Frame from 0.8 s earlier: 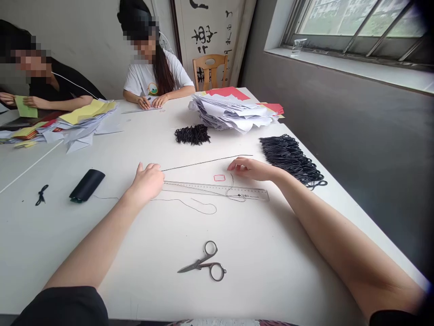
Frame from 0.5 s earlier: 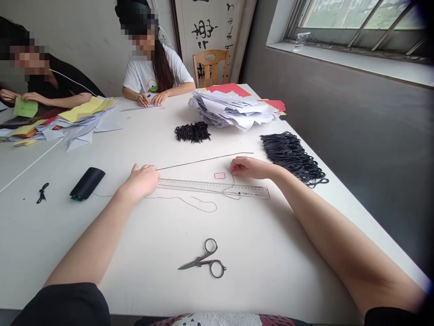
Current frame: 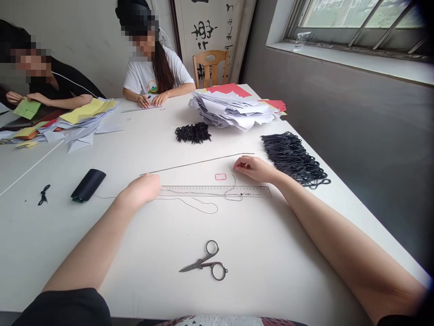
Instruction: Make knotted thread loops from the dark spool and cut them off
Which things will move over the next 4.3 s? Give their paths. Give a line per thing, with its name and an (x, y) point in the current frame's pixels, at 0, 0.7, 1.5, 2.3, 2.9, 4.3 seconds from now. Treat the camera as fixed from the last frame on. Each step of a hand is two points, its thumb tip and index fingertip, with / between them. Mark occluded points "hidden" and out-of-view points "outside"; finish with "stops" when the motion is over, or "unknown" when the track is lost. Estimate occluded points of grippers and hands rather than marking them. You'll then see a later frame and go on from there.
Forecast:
thin dark thread: (201, 207) (201, 207) (201, 207) (203, 201) (163, 182) (203, 190)
right hand: (237, 167)/(235, 169) (251, 163)/(249, 154) (248, 158)/(249, 156) (224, 166)/(229, 171) (208, 200)/(209, 201) (232, 158)/(232, 157)

